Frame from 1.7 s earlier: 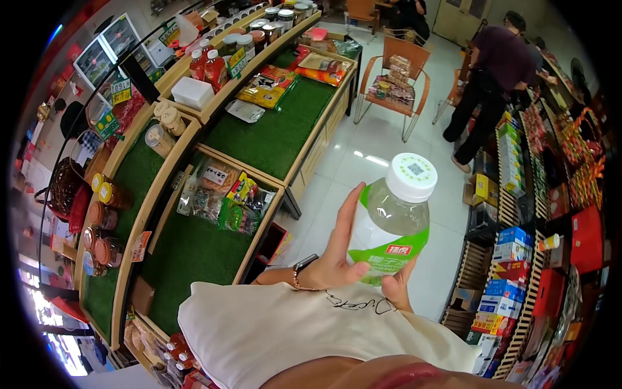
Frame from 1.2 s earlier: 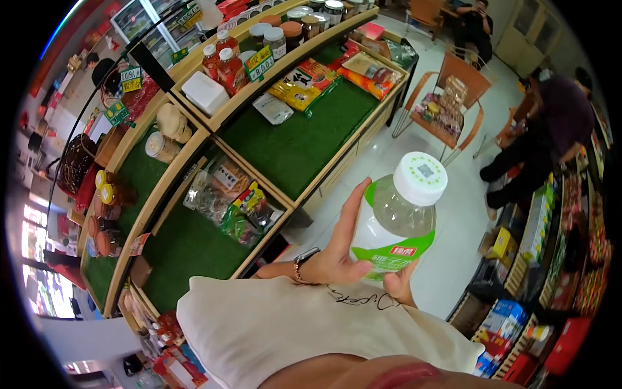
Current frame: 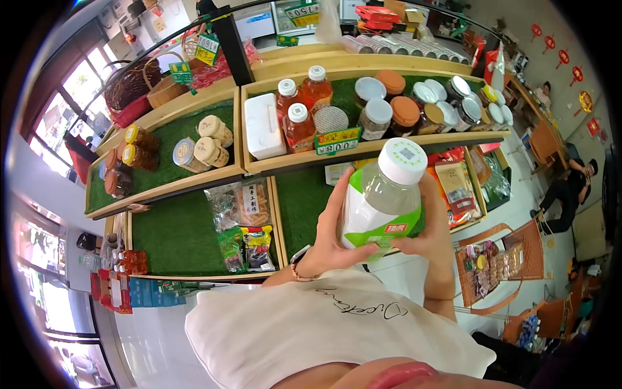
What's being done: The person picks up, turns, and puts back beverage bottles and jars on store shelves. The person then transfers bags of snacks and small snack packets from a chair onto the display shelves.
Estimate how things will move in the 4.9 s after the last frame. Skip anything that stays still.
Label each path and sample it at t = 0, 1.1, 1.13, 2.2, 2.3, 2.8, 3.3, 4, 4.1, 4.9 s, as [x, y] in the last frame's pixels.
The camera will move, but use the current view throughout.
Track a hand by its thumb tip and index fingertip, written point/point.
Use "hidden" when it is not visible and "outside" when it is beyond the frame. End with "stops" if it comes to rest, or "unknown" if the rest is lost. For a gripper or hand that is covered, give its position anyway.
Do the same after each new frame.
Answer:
clear bottle with green label: [383, 201] [348, 50] [347, 52] [342, 89] [342, 89] [342, 89] [342, 89] [342, 89] [342, 89] hidden
left hand: [376, 246]/[346, 169] [357, 60]/[350, 27] [354, 61]/[349, 28] [344, 81]/[336, 60] [346, 74]/[337, 51] [335, 262]/[331, 258] [359, 370]/[360, 371] [329, 388]/[331, 386] outside unknown
right hand: [389, 239]/[408, 165] [355, 54]/[358, 25] [355, 56]/[357, 27] [363, 85]/[354, 57] [384, 73]/[379, 51] [357, 252]/[350, 244] [355, 269]/[355, 258] [298, 320]/[301, 312] [301, 313]/[303, 306] [222, 351]/[225, 347]

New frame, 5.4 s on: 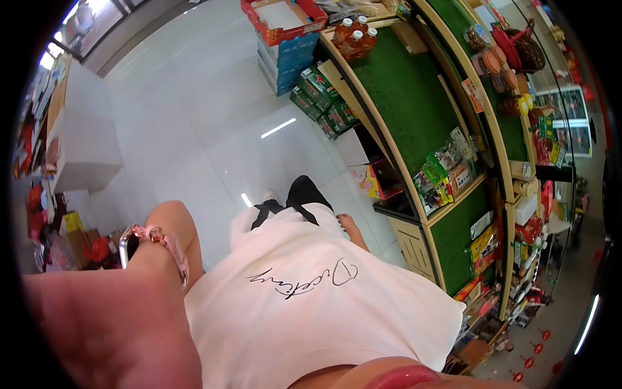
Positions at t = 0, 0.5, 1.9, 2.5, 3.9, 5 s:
orange drink bottle with white cap: [352, 46] [352, 46] [349, 47] [369, 84] [424, 297] [484, 298]
right hand: [337, 216]/[337, 218] [351, 164]/[350, 166] [347, 48]/[362, 56] [371, 68]/[391, 86] [450, 283]/[446, 296] [493, 315]/[500, 308]

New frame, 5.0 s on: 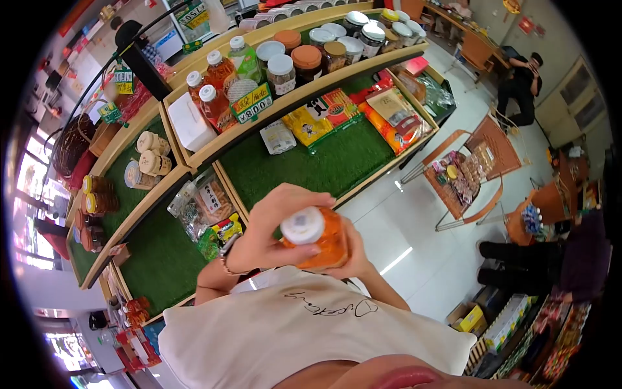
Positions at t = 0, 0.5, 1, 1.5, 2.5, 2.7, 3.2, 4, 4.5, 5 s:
orange drink bottle with white cap: [316, 236] [201, 94] [182, 46] [196, 70] [193, 77] stops
left hand: [318, 251]/[323, 197] [185, 55]/[173, 34] [164, 9]/[159, 6] [193, 61]/[188, 54] [327, 294]/[323, 298] [357, 305]/[357, 308] [344, 333]/[345, 333] [307, 356]/[310, 356] [219, 376]/[222, 378] [179, 380]/[179, 380]
right hand: [322, 272]/[326, 213] [212, 119]/[211, 73] [184, 41]/[182, 25] [205, 61]/[206, 52] [315, 196]/[313, 193] [329, 212]/[324, 203] [300, 241]/[300, 233] [273, 285]/[274, 279] [193, 327]/[195, 325] [162, 320]/[161, 313]

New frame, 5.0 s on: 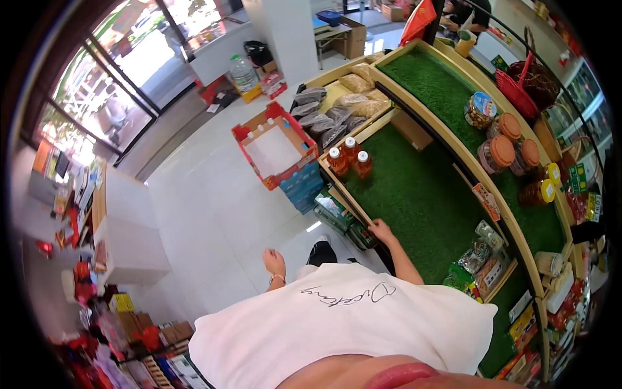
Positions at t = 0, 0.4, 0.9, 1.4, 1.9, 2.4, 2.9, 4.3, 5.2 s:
orange drink bottle with white cap: [363, 164] [362, 163] [381, 189] [400, 340] outside outside outside hidden [576, 327]
left hand: [275, 253]/[274, 254] [313, 168]/[314, 168] [363, 192]/[365, 177] [384, 356]/[428, 337] outside outside outside unknown
right hand: [369, 227]/[374, 221] [353, 166]/[364, 148] [377, 182]/[390, 181] [394, 367]/[437, 374] outside outside outside unknown

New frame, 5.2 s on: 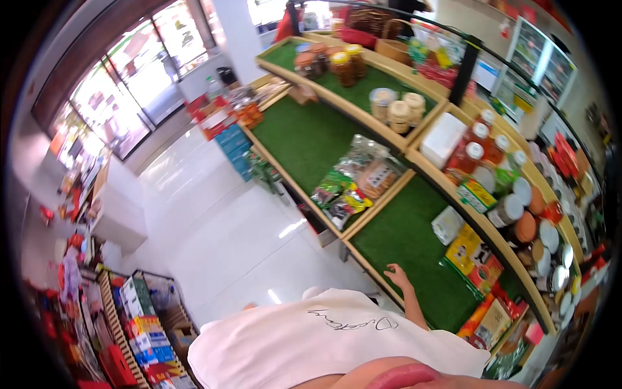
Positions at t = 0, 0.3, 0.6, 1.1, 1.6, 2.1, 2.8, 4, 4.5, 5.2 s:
orange drink bottle with white cap: [254, 111] [254, 111] [254, 111] [254, 111] [254, 111] [254, 111] [254, 109] [213, 134] [175, 156] [156, 201]
left hand: [262, 304]/[257, 302] [224, 328]/[224, 332] [265, 317]/[265, 320] [217, 262]/[220, 264] [212, 238]/[213, 242] [185, 189]/[187, 192] [218, 115]/[221, 116] [197, 123]/[212, 111] [155, 138]/[165, 138] [133, 179]/[135, 181]
right hand: [385, 273]/[389, 266] [351, 283]/[357, 280] [326, 256]/[330, 253] [276, 208]/[279, 207] [263, 206]/[269, 208] [236, 168]/[239, 169] [239, 98]/[244, 95] [193, 104]/[197, 105] [152, 127]/[154, 127] [130, 168]/[127, 181]

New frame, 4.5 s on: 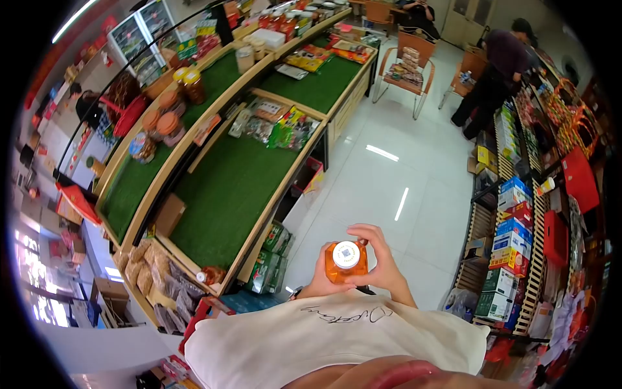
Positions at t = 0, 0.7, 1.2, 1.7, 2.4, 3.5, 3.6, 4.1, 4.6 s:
orange drink bottle with white cap: [346, 262] [432, 198] [424, 109] [400, 75] [409, 43] outside outside [301, 3] outside
left hand: [355, 285]/[342, 245] [450, 203]/[445, 166] [435, 101]/[428, 79] [411, 63]/[402, 50] [414, 35]/[407, 30] outside outside outside outside
right hand: [346, 277]/[353, 233] [451, 196]/[460, 158] [429, 95]/[435, 75] [405, 63]/[405, 51] [410, 35]/[411, 27] outside outside [308, 3]/outside [313, 1]/outside

